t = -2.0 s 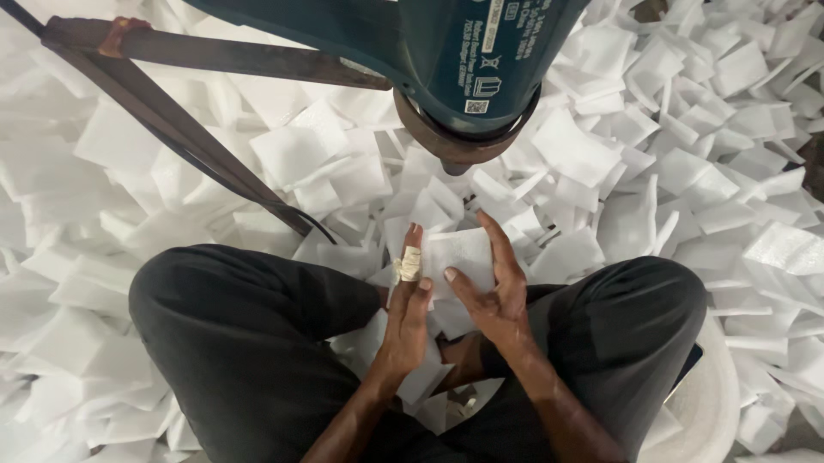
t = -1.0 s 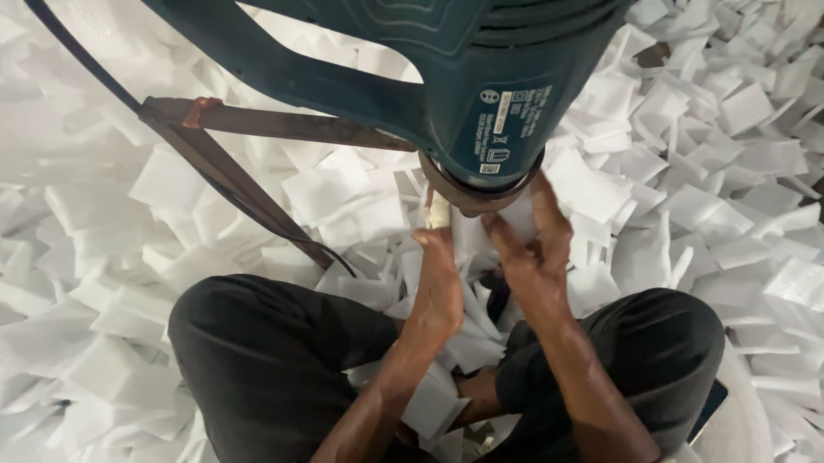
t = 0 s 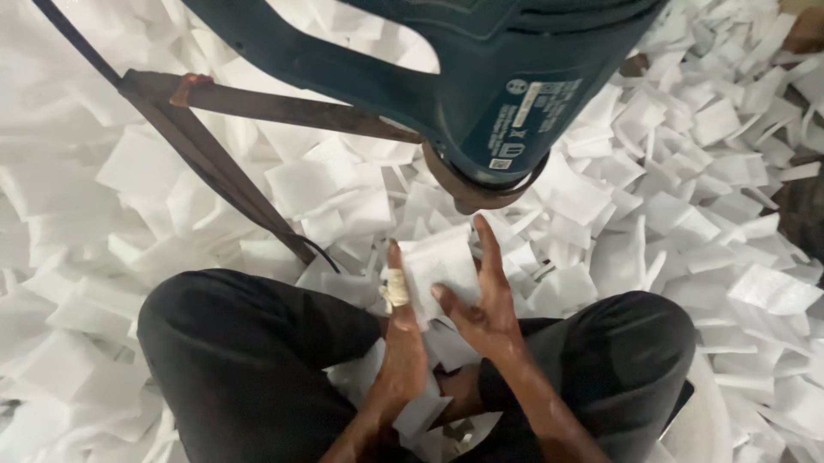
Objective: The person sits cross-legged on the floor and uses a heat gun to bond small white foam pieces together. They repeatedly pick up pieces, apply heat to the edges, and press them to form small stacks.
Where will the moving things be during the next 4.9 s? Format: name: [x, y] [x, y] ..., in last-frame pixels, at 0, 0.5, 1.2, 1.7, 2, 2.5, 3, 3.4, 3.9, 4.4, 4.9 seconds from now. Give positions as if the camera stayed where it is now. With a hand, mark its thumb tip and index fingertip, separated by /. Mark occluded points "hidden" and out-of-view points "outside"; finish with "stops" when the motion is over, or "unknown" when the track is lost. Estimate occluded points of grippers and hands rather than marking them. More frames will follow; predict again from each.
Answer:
white foam corner piece: [439, 270] [450, 273] [466, 312] [467, 320] [477, 329] [481, 323] [491, 262] [470, 255] [460, 306] [463, 311] [462, 248]
left hand: [405, 306]/[397, 251] [437, 309]/[438, 279] [413, 356]/[424, 271] [428, 342]/[424, 277] [444, 327]/[445, 286] [446, 323]/[451, 285] [379, 242]/[445, 210] [430, 274]/[430, 231] [441, 319]/[428, 269] [448, 322]/[435, 269] [428, 283]/[420, 254]
right hand: [435, 286]/[480, 217] [454, 280]/[469, 224] [517, 299]/[506, 288] [489, 347]/[514, 280] [476, 317]/[483, 299] [486, 305]/[490, 292] [536, 279]/[501, 231] [476, 253]/[472, 234] [457, 287]/[461, 275] [464, 296]/[467, 270] [476, 280]/[469, 266]

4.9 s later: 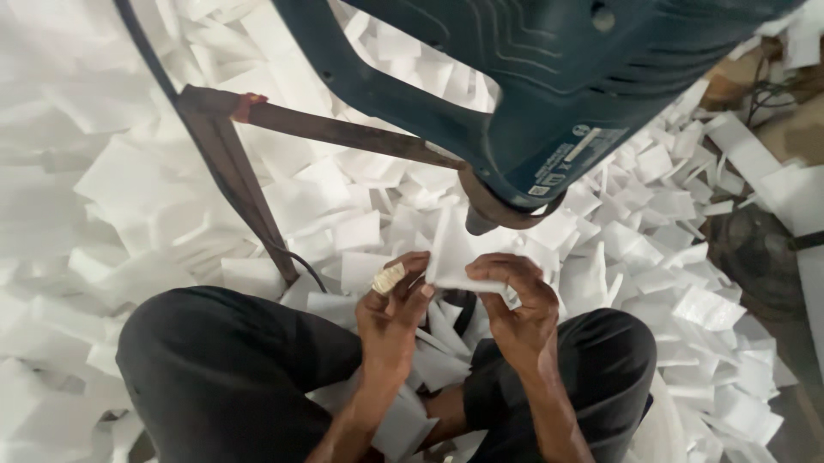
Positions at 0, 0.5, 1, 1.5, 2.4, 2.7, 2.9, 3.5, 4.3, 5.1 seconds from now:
white foam corner piece: [466, 257] [474, 259] [482, 277] [486, 267] [493, 368] [494, 378] [494, 387] [497, 331] [488, 280] [472, 267]
left hand: [431, 289]/[423, 262] [432, 301]/[428, 283] [442, 322]/[431, 297] [452, 260]/[445, 236] [445, 352]/[471, 309] [457, 364]/[476, 326] [460, 366]/[485, 331] [463, 333]/[467, 312] [458, 280]/[459, 264] [453, 284]/[447, 266]
right hand: [478, 287]/[476, 274] [473, 292]/[471, 284] [490, 322]/[477, 309] [496, 258]/[501, 241] [527, 431]/[518, 430] [545, 373]/[588, 325] [522, 371]/[536, 340] [503, 360]/[504, 364] [486, 293]/[486, 284] [469, 283]/[470, 272]

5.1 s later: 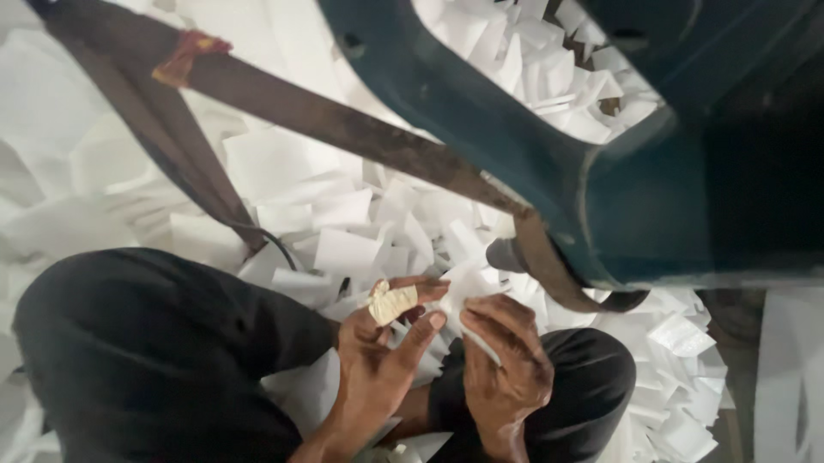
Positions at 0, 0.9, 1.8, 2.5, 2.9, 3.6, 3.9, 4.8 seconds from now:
white foam corner piece: [470, 302] [433, 394] [449, 328] [430, 396] [400, 430] hidden hidden hidden
folded white foam piece: [315, 396] [315, 396] [315, 396] [315, 396] [315, 396] [315, 396] [315, 396] [347, 404]
triangular white foam piece: hidden hidden hidden hidden hidden hidden [429, 289] [300, 368]
left hand: [443, 319]/[440, 295] [401, 381]/[400, 338] [378, 331]/[395, 291] [386, 393]/[401, 324] [349, 426]/[354, 352] unknown
right hand: [461, 319]/[468, 312] [467, 371]/[475, 321] [487, 327]/[500, 306] [472, 382]/[480, 358] [440, 427]/[448, 398] [439, 288]/[437, 268] [433, 296]/[437, 263] [348, 412]/[363, 363]

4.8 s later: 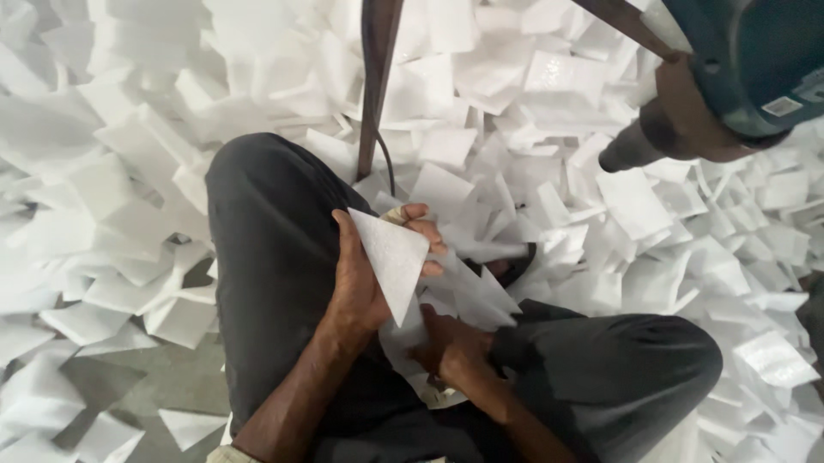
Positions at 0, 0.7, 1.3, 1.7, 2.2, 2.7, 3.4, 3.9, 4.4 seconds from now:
folded white foam piece: [407, 342] [509, 282] [539, 248] [515, 250] [546, 255] [555, 252] [521, 250] [510, 255] [519, 255]
triangular white foam piece: [393, 258] [453, 267] [461, 274] [451, 266] [439, 257] [440, 267] [423, 260] [439, 270] [448, 278]
left hand: [331, 212]/[422, 210] [443, 284]/[466, 262] [449, 288]/[457, 272] [455, 289]/[439, 287] [442, 273]/[428, 280] [432, 272]/[435, 237] [415, 257]/[427, 233] [441, 270]/[439, 253] [454, 285]/[447, 263]
right hand: [406, 351]/[423, 314] [510, 289]/[497, 283] [496, 288]/[499, 274] [508, 294]/[498, 277] [516, 287]/[536, 259] [544, 282]/[555, 254] [518, 282]/[533, 257] [478, 296]/[508, 256] [485, 291]/[512, 251]

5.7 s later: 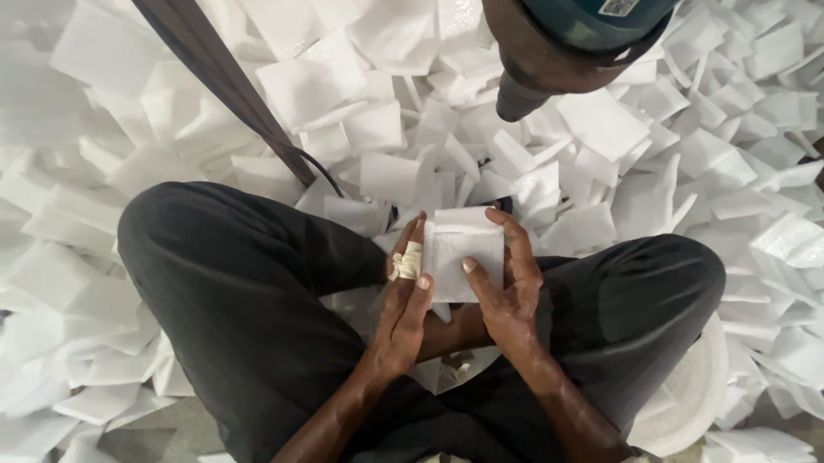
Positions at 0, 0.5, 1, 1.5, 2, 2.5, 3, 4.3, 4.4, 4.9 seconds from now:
folded white foam piece: [466, 257] [479, 266] [526, 227] [504, 160] [443, 260] [454, 192] [436, 237] [469, 256] [478, 247] [492, 247]
triangular white foam piece: [427, 257] [439, 268] [479, 224] [465, 160] [406, 263] [411, 194] [389, 242] [449, 299] [454, 289] [473, 284]
left hand: [420, 278]/[419, 232] [389, 289]/[421, 238] [407, 239]/[469, 184] [408, 151]/[434, 146] [367, 276]/[398, 235] [379, 226]/[427, 209] [411, 308]/[410, 247] [426, 293]/[419, 248] [437, 295]/[428, 252] [453, 259]/[442, 230]
right hand: [467, 261]/[489, 214] [481, 267]/[504, 217] [529, 224]/[554, 170] [516, 136]/[532, 99] [442, 256]/[468, 203] [450, 184]/[474, 134] [519, 208]/[467, 193] [486, 253]/[504, 194] [499, 258]/[501, 206] [495, 274]/[489, 244]

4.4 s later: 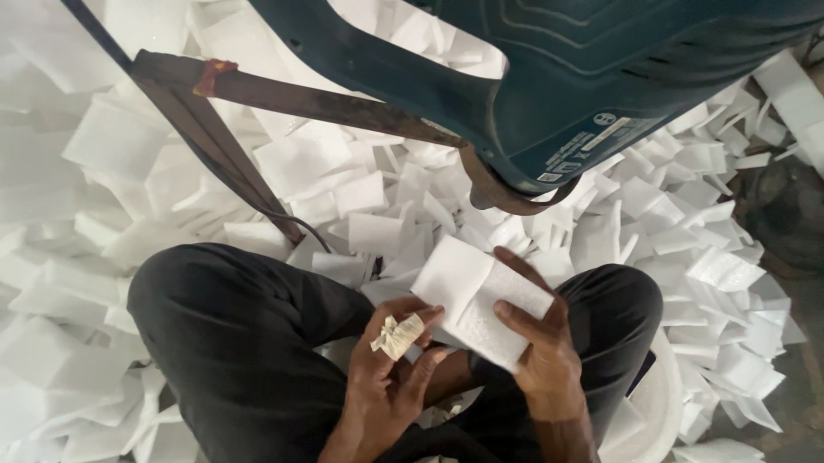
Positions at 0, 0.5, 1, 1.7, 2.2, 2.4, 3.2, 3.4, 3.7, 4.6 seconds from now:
folded white foam piece: [480, 302] [488, 294] [492, 254] [488, 324] [491, 320] [481, 303] [476, 338] [479, 338] [480, 341] [487, 313]
triangular white foam piece: [461, 342] [474, 330] [481, 268] hidden hidden hidden [426, 327] [435, 328] [438, 329] [452, 308]
left hand: [448, 352]/[438, 312] [459, 316]/[448, 290] [466, 247]/[467, 223] [469, 349]/[471, 324] [459, 351]/[450, 325] [440, 338]/[418, 297] [441, 355]/[418, 291] [444, 354]/[430, 294] [441, 358]/[436, 292] [433, 320]/[446, 281]
right hand: [499, 311]/[496, 260] [489, 312]/[483, 286] [515, 225]/[523, 196] [490, 339]/[488, 320] [495, 342]/[490, 321] [492, 341]/[484, 326] [479, 341]/[500, 288] [480, 333]/[500, 288] [481, 328]/[496, 297] [491, 293]/[496, 267]

